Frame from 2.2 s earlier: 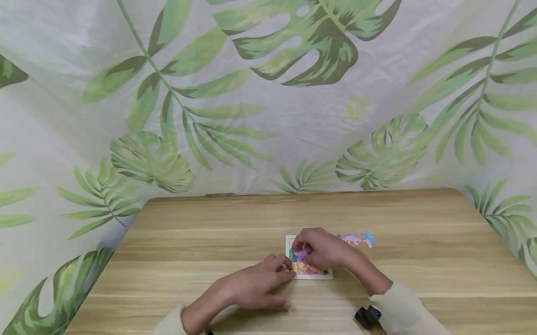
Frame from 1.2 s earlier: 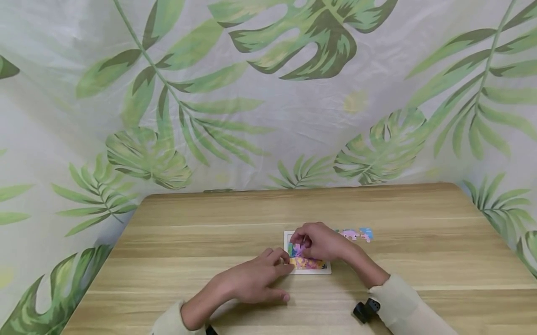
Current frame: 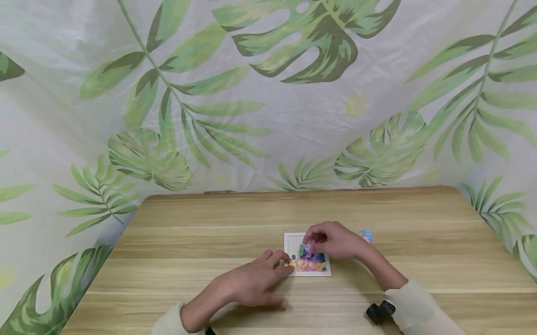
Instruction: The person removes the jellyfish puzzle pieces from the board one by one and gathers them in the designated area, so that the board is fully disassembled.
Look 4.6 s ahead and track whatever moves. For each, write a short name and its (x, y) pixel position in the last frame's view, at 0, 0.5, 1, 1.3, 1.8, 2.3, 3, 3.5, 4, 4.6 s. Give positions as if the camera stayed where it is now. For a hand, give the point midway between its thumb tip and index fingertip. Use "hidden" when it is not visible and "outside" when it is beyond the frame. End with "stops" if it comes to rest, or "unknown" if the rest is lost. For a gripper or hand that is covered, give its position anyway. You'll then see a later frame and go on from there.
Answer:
green and purple puzzle piece: (306, 249) (327, 250) (341, 251) (340, 252) (338, 253) (339, 252) hidden hidden hidden hidden
right hand: (298, 246) (319, 245) (330, 247) (330, 246) (328, 248) (329, 250) (309, 244) (298, 245) stops

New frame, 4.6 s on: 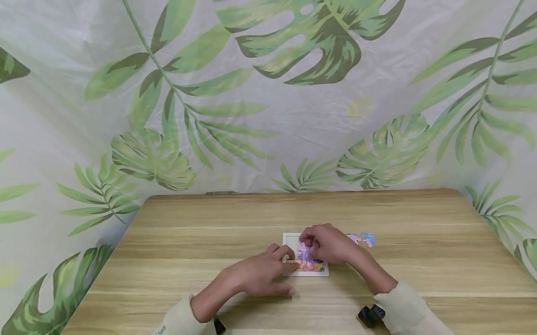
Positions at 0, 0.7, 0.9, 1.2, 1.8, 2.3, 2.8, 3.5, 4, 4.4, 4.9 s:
pink jellyfish body puzzle piece: (304, 251) (303, 250) (304, 250) (304, 249) (314, 249) (331, 249) (346, 251) (360, 254) stops
right hand: (296, 248) (294, 245) (294, 245) (294, 244) (305, 242) (320, 240) (335, 243) (346, 247) stops

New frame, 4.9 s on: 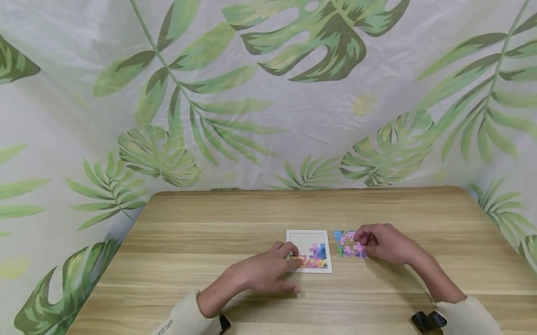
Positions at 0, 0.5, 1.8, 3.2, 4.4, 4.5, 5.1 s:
purple and blue puzzle piece: (320, 250) (320, 250) (319, 251) (319, 251) (324, 250) (327, 249) (348, 249)
right hand: (348, 246) (342, 245) (311, 249) (309, 245) (314, 242) (317, 243) (335, 242)

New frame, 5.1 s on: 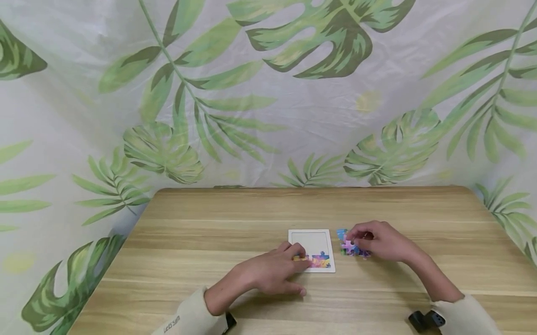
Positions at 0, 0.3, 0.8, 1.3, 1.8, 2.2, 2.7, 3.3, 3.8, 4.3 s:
purple and blue puzzle piece: (352, 248) (364, 249) (380, 254) (379, 250) (379, 251) (378, 250) (378, 249) hidden hidden (379, 249)
left hand: (299, 277) (299, 277) (299, 277) (299, 277) (299, 277) (299, 277) (299, 277) (287, 275) (279, 277) (279, 280)
right hand: (338, 240) (351, 242) (367, 247) (365, 245) (368, 248) (368, 246) (368, 246) (341, 243) (314, 248) (293, 254)

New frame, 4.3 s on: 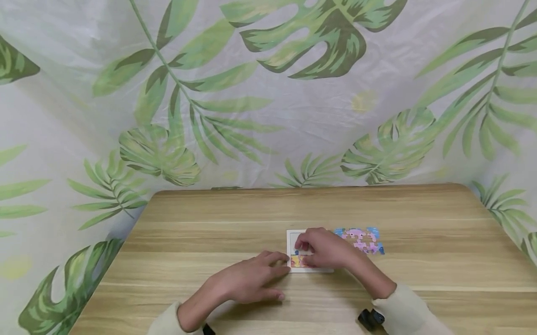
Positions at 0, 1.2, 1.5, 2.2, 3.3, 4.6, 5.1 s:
yellow corner puzzle piece: (295, 261) (296, 261) (296, 260) (296, 260) (307, 258) (347, 267) (347, 268)
right hand: (291, 254) (290, 256) (289, 257) (289, 252) (300, 250) (337, 259) (339, 259)

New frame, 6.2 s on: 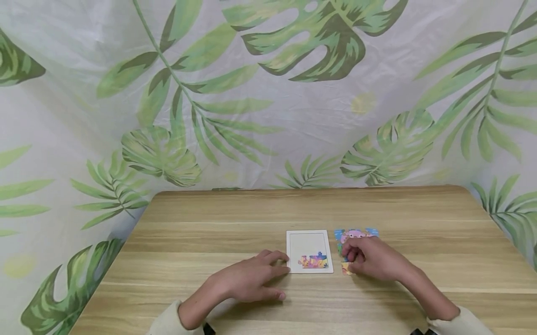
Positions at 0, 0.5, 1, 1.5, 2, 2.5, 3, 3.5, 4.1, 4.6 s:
pink and orange puzzle piece: (309, 262) (309, 262) (309, 262) (309, 262) (305, 262) (305, 262) (306, 261) (315, 260) (339, 263) (358, 264)
right hand: (335, 261) (320, 257) (304, 257) (300, 258) (298, 259) (297, 257) (297, 254) (306, 252) (329, 254) (347, 254)

